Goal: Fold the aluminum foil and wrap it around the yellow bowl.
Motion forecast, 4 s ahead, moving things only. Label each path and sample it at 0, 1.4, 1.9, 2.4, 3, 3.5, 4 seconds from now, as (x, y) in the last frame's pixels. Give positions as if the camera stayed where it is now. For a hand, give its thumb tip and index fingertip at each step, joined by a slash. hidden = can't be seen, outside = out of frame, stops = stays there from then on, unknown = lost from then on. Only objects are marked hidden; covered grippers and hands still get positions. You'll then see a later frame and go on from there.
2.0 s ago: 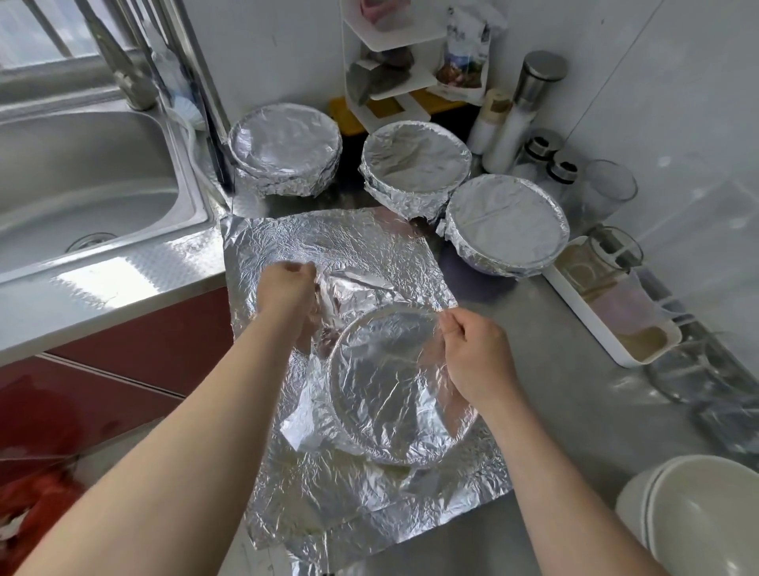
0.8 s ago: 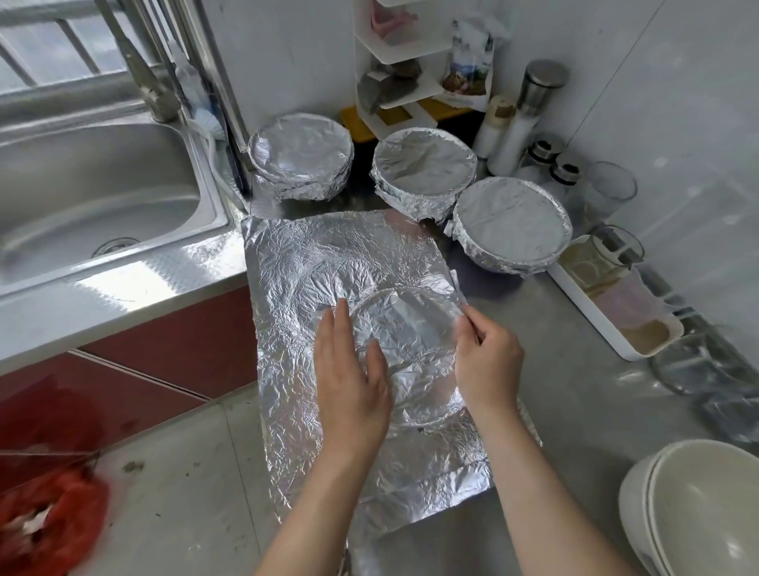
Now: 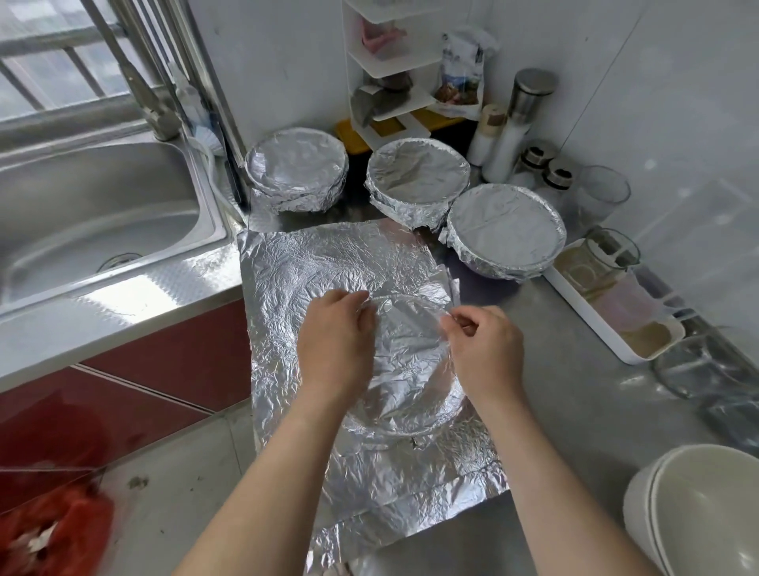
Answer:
foil-covered yellow bowl: (401, 368) (391, 354) (390, 358) (391, 351) (404, 335) (402, 344) (400, 347)
crumpled aluminum foil cover: (403, 362) (391, 348) (393, 352) (391, 347) (404, 331) (402, 341) (402, 344)
left hand: (369, 298)/(367, 293) (328, 304)/(329, 312) (398, 275)/(394, 268) (385, 275)/(380, 277) (341, 286)/(331, 287) (353, 360)/(331, 327) (382, 276)/(382, 280)
right hand: (448, 313)/(449, 313) (452, 306)/(450, 311) (440, 295)/(441, 307) (439, 282)/(441, 276) (462, 292)/(455, 302) (388, 274)/(387, 268) (449, 295)/(447, 300)

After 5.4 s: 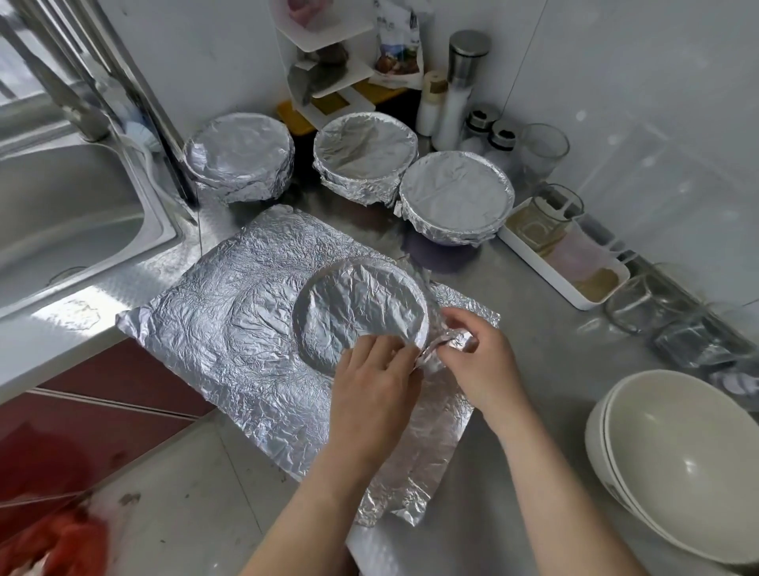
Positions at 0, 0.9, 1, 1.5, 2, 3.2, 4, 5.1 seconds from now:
foil-covered yellow bowl: (362, 321) (369, 336) (371, 334) (376, 333) (378, 343) (377, 327) stops
crumpled aluminum foil cover: (362, 316) (371, 331) (373, 329) (377, 327) (378, 339) (378, 323) stops
left hand: (416, 368)/(409, 354) (330, 279)/(319, 260) (326, 279)/(321, 264) (328, 276)/(330, 262) (340, 271)/(353, 257) (336, 300)/(312, 281) (330, 305)/(312, 289) (348, 318)/(306, 283)
right hand: (440, 344)/(437, 303) (449, 304)/(446, 267) (442, 289)/(432, 267) (432, 278)/(424, 268) (438, 318)/(456, 300) (433, 304)/(411, 275) (435, 281)/(424, 283) (432, 286)/(431, 264)

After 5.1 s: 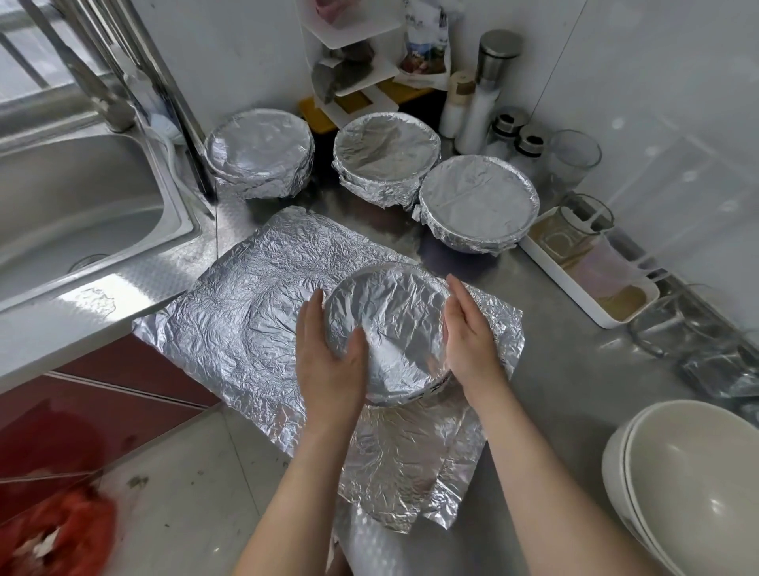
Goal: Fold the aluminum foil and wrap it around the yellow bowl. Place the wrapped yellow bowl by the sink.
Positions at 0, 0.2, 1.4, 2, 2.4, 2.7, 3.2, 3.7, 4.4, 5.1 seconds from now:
foil-covered yellow bowl: (387, 335) (392, 333) (389, 332) (417, 350) (427, 348) (423, 354) (412, 351) (402, 389) (414, 375) (213, 250)
crumpled aluminum foil cover: (387, 330) (398, 326) (389, 326) (417, 344) (427, 344) (423, 349) (412, 346) (402, 384) (414, 369) (210, 242)
left hand: (359, 324)/(318, 286) (415, 340)/(400, 293) (319, 304)/(324, 290) (341, 376)/(358, 406) (370, 282)/(374, 277) (367, 303)/(383, 299) (351, 325)/(354, 304) (335, 359)/(342, 340) (336, 335)/(348, 313) (134, 263)/(131, 250)
right hand: (447, 295)/(448, 272) (448, 300)/(461, 271) (464, 304)/(456, 305) (427, 256)/(416, 267) (495, 329)/(483, 315) (492, 331)/(485, 321) (472, 302)/(467, 299) (458, 334)/(452, 336) (484, 327)/(455, 331) (265, 193)/(256, 217)

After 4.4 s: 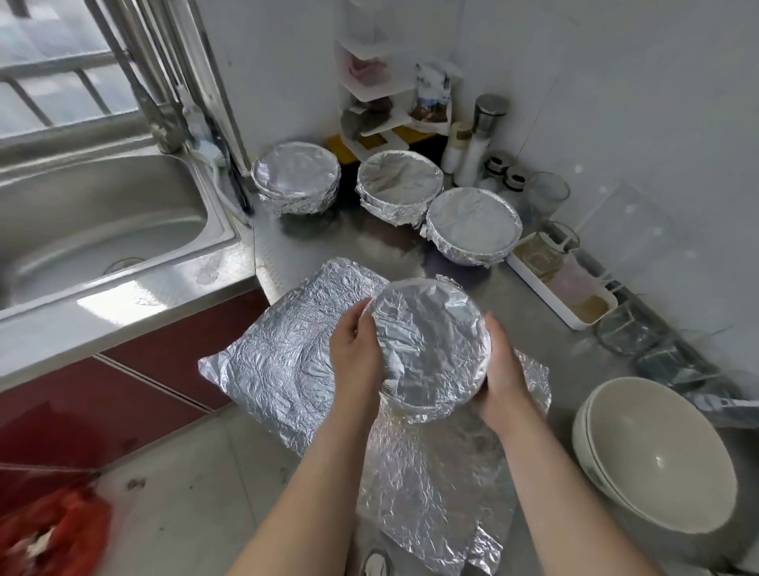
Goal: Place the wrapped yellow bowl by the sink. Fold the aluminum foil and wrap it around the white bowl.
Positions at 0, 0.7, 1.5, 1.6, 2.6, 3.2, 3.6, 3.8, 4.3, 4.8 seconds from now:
foil-covered yellow bowl: (425, 349) (256, 252) (252, 237) (257, 238) (267, 243) (261, 236) stops
crumpled aluminum foil cover: (425, 344) (254, 245) (250, 231) (255, 232) (266, 238) (260, 230) stops
large aluminum foil sheet: (323, 386) (323, 386) (323, 386) (323, 386) (323, 386) (323, 386) (367, 365) (385, 370) (412, 376) (434, 343)
left hand: (368, 313)/(377, 298) (197, 257)/(193, 247) (213, 257)/(213, 251) (225, 263)/(229, 260) (208, 225)/(211, 220) (281, 275)/(292, 249) (323, 313)/(330, 294) (356, 365)/(345, 322) (321, 377)/(295, 348) (354, 362)/(360, 339)
right hand: (479, 311)/(455, 320) (308, 207)/(297, 226) (294, 223)/(284, 232) (295, 222)/(290, 229) (305, 207)/(301, 221) (317, 231)/(323, 229) (368, 292)/(377, 260) (408, 321)/(426, 283) (476, 329)/(487, 324) (512, 331)/(510, 320)

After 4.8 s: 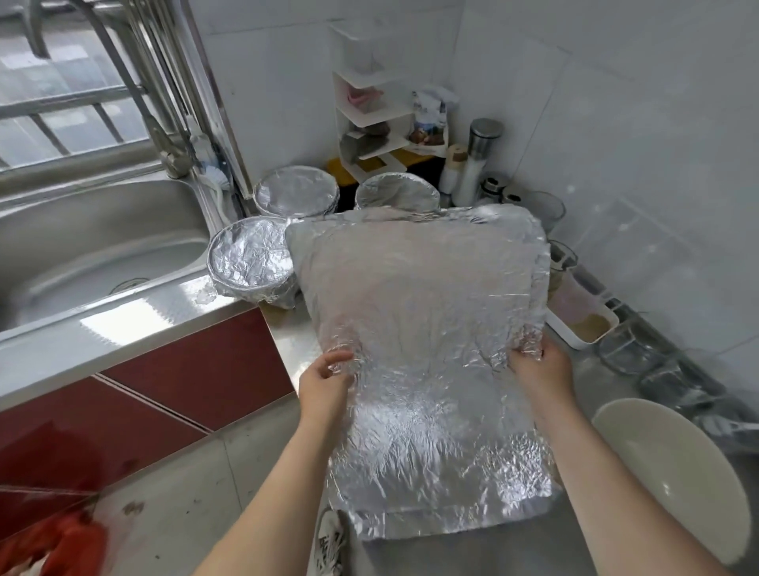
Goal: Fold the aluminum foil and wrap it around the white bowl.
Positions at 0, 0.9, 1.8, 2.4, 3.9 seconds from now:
large aluminum foil sheet: (429, 362) (408, 379) (399, 401) (402, 382) (397, 353)
left hand: (349, 382)/(354, 358) (321, 428)/(331, 421) (312, 456)/(317, 428) (272, 460)/(298, 418) (312, 419)/(292, 435)
right hand: (509, 350)/(507, 339) (416, 426)/(421, 359) (411, 531)/(402, 465) (477, 451)/(473, 440) (475, 390)/(485, 403)

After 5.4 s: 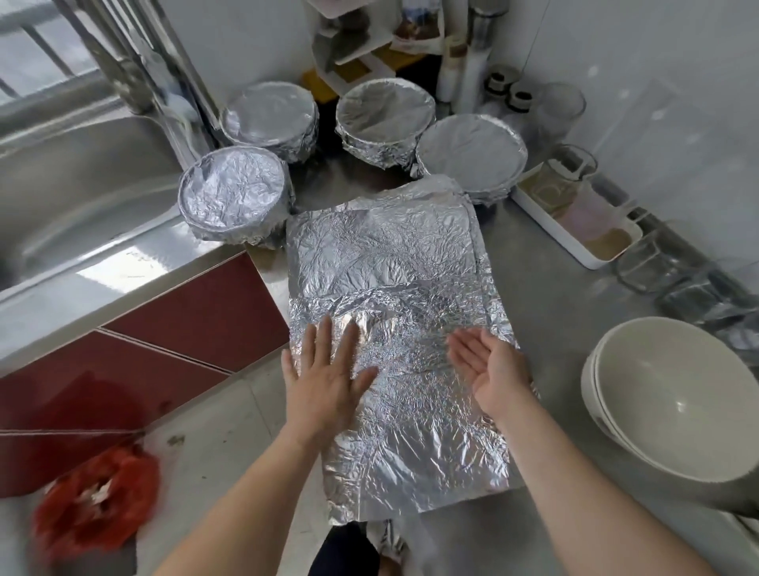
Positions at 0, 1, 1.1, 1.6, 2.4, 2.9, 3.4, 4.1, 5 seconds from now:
large aluminum foil sheet: (397, 291) (399, 298) (398, 302) (411, 307) (406, 296) (410, 295) (406, 291) (407, 229) (408, 153)
large aluminum foil sheet: (415, 439) (437, 446) (444, 454) (450, 456) (477, 447) stops
white bowl: (676, 398) (676, 398) (676, 398) (676, 398) (693, 397) (657, 325) (665, 323) (582, 225) (476, 274)
white bowl: hidden (662, 418) (662, 418) (662, 418) (678, 410) (637, 338) (654, 338) (664, 335) (664, 335)
left hand: (374, 363)/(351, 318) (333, 391)/(310, 378) (335, 399)/(313, 386) (329, 377)/(321, 379) (423, 380)/(431, 346) (414, 351)/(418, 365) (416, 346)/(422, 363) (338, 243)/(350, 266) (316, 230)/(319, 228)
right hand: (477, 332)/(461, 331) (492, 343)/(498, 324) (492, 346)/(502, 319) (495, 343)/(501, 341) (582, 360)/(590, 342) (555, 330)/(556, 308) (566, 315)/(575, 259) (538, 296)/(531, 228) (577, 231)/(476, 243)

